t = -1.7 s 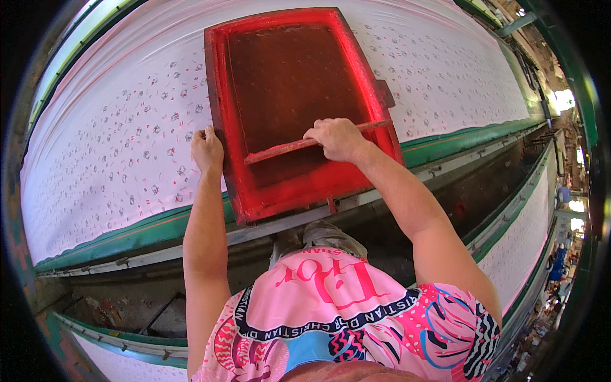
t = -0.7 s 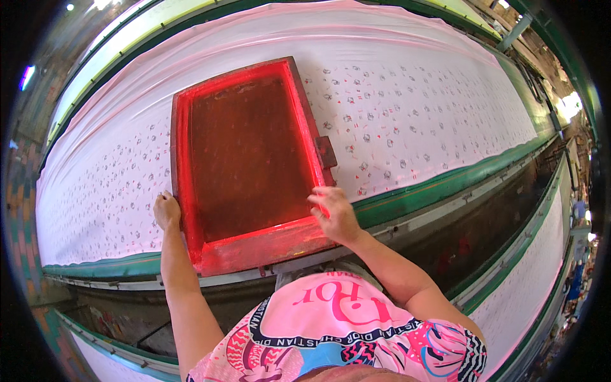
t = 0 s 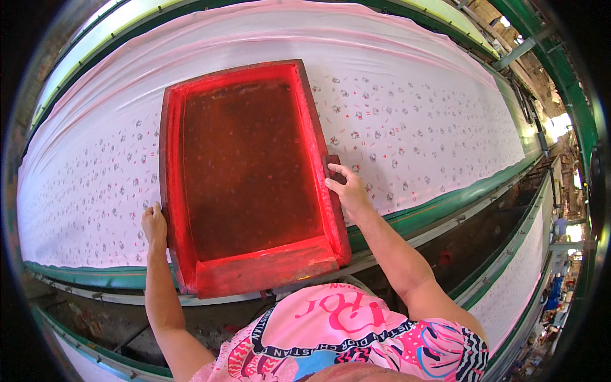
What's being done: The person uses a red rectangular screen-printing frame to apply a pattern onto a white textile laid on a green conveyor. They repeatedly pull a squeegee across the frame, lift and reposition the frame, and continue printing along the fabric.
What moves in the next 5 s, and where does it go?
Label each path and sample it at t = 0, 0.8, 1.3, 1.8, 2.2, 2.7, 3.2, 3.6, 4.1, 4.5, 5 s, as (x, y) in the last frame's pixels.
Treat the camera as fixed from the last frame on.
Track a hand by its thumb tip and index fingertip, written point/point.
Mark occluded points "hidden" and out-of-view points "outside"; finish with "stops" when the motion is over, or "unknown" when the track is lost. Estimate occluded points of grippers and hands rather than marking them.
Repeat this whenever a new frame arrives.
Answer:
red screen-printing frame: (250, 172) (341, 141) (418, 138) (435, 137) (411, 142) (419, 145) (427, 147) (426, 145) (421, 147) (418, 142) (414, 141)
red ink-stained squeegee: (267, 268) (267, 268) (267, 268) (267, 268) (267, 268) (430, 205) (444, 204) (432, 176) (405, 105) (395, 82) (399, 81)
left hand: (155, 202)/(158, 213) (215, 170)/(222, 180) (336, 162)/(341, 171) (367, 158)/(370, 168) (368, 158)/(370, 167) (372, 155)/(361, 162) (382, 149)/(373, 155) (380, 151)/(372, 158) (376, 160)/(371, 168) (372, 166)/(367, 174) (373, 170)/(368, 177)
right hand: (327, 181)/(330, 166) (411, 145)/(407, 136) (460, 147)/(456, 143) (470, 148)/(466, 145) (464, 177)/(467, 166) (457, 206)/(452, 200) (453, 205)/(446, 201) (441, 178)/(435, 172) (415, 107)/(406, 101) (406, 83)/(396, 76) (407, 80)/(399, 74)

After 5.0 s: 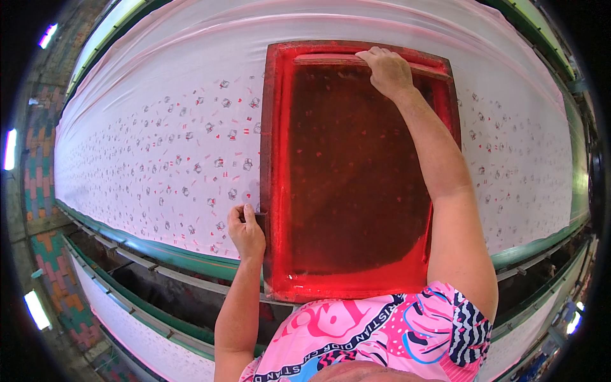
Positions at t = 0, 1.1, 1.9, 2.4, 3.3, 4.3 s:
red screen-printing frame: (358, 167) (361, 180) (372, 175) (356, 162) (378, 175) (520, 184)
red ink-stained squeegee: (372, 63) (371, 139) (368, 251) (358, 276) (368, 285) (368, 285)
left hand: (247, 204)/(248, 208) (252, 187)/(254, 195) (257, 175)/(254, 176) (239, 184)/(232, 187) (237, 179)/(237, 184) (452, 189)/(450, 194)
right hand: (375, 63)/(360, 54) (376, 155)/(364, 145) (355, 279)/(353, 269) (403, 279)/(407, 269) (455, 222)/(459, 198) (545, 203)/(544, 193)

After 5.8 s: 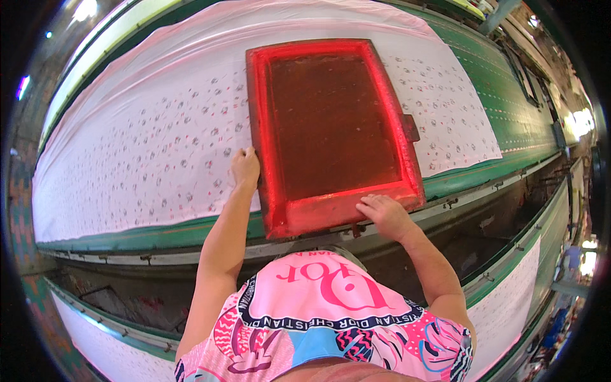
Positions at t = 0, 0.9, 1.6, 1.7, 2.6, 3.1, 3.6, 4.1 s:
red ink-stained squeegee: (351, 207) (331, 193) (313, 61) (312, 59) (312, 45) (326, 76) (343, 165) (354, 209)
left hand: (249, 148)/(249, 155) (248, 143)/(251, 150) (239, 161)/(242, 168) (239, 162)/(242, 169) (235, 166)/(236, 172) (235, 155)/(237, 165) (244, 146)/(244, 150) (244, 140)/(244, 144)
right hand: (371, 216)/(359, 205) (348, 195)/(334, 185) (314, 68)/(303, 65) (314, 65)/(303, 61) (316, 53)/(304, 50) (322, 85)/(314, 84) (347, 165)/(333, 162) (345, 220)/(342, 203)

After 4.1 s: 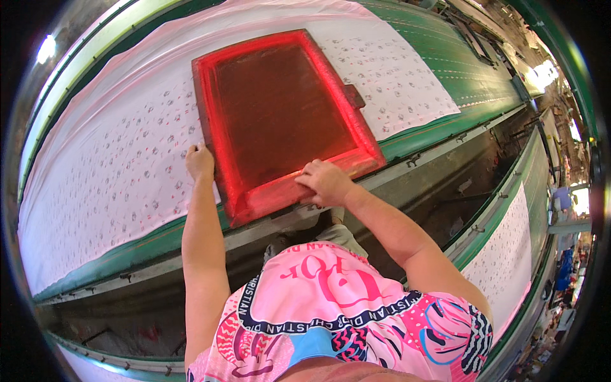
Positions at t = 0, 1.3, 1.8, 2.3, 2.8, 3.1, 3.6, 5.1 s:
red screen-printing frame: (282, 117) (281, 116) (287, 105) (374, 77) (415, 77) (422, 79) (409, 88) (416, 84)
red ink-stained squeegee: (310, 181) (476, 100) (476, 100) (476, 100) (476, 100) (476, 100) (476, 100) (420, 62)
left hand: (199, 143)/(200, 147) (182, 161)/(185, 173) (179, 155)/(182, 166) (285, 97)/(285, 104) (364, 92)/(366, 98) (374, 93)/(378, 99) (373, 95)/(373, 103) (383, 92)/(378, 98)
right hand: (307, 198)/(300, 182) (343, 117)/(344, 107) (356, 98)/(352, 90) (421, 77)/(417, 74) (451, 84)/(448, 82) (457, 86)/(453, 84) (461, 125)/(457, 111) (410, 70)/(404, 66)

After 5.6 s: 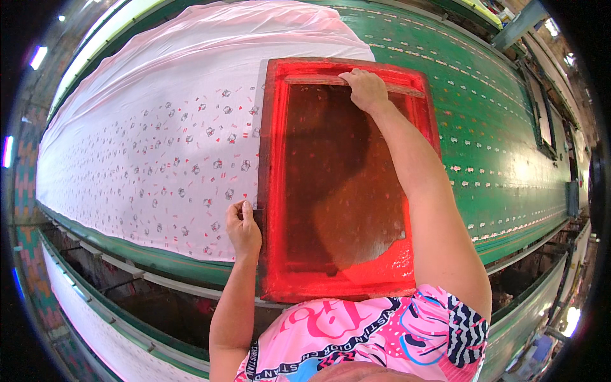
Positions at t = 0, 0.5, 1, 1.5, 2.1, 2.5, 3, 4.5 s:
red screen-printing frame: (348, 177) (346, 171) (347, 174) (349, 187) (359, 192) (349, 177) (360, 186) (524, 216)
red ink-stained squeegee: (355, 83) (348, 73) (351, 79) (351, 211) (346, 322) (368, 334) (431, 238) (431, 238)
left hand: (246, 202)/(247, 205) (245, 206)/(246, 207) (246, 205)/(248, 209) (250, 192)/(252, 194) (256, 183)/(257, 182) (240, 182)/(239, 181) (233, 186)/(230, 193) (437, 193)/(420, 200)
right hand: (354, 85)/(343, 76) (353, 76)/(339, 66) (352, 81)/(341, 76) (359, 190)/(347, 184) (346, 284)/(346, 270) (371, 287)/(376, 270) (439, 224)/(441, 201) (547, 251)/(545, 230)

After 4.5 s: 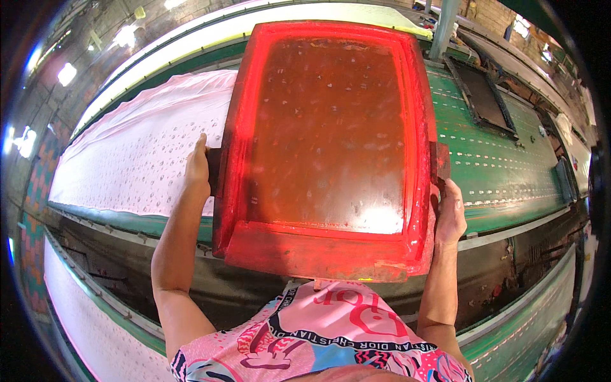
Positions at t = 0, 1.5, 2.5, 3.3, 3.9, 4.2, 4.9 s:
red screen-printing frame: (327, 143) (404, 176) (474, 168) (511, 169) (536, 173) (549, 172) (562, 175)
left hand: (204, 135)/(217, 151) (299, 165)/(302, 177) (371, 135)/(376, 156) (450, 128)/(435, 142) (509, 151)/(495, 161) (530, 152)/(517, 162) (554, 161)/(544, 160)
right hand: (460, 201)/(447, 179) (502, 186)/(487, 173) (522, 188)/(513, 177) (548, 187)/(543, 179) (560, 186)/(555, 179) (568, 182)/(564, 178) (576, 184)/(573, 178)

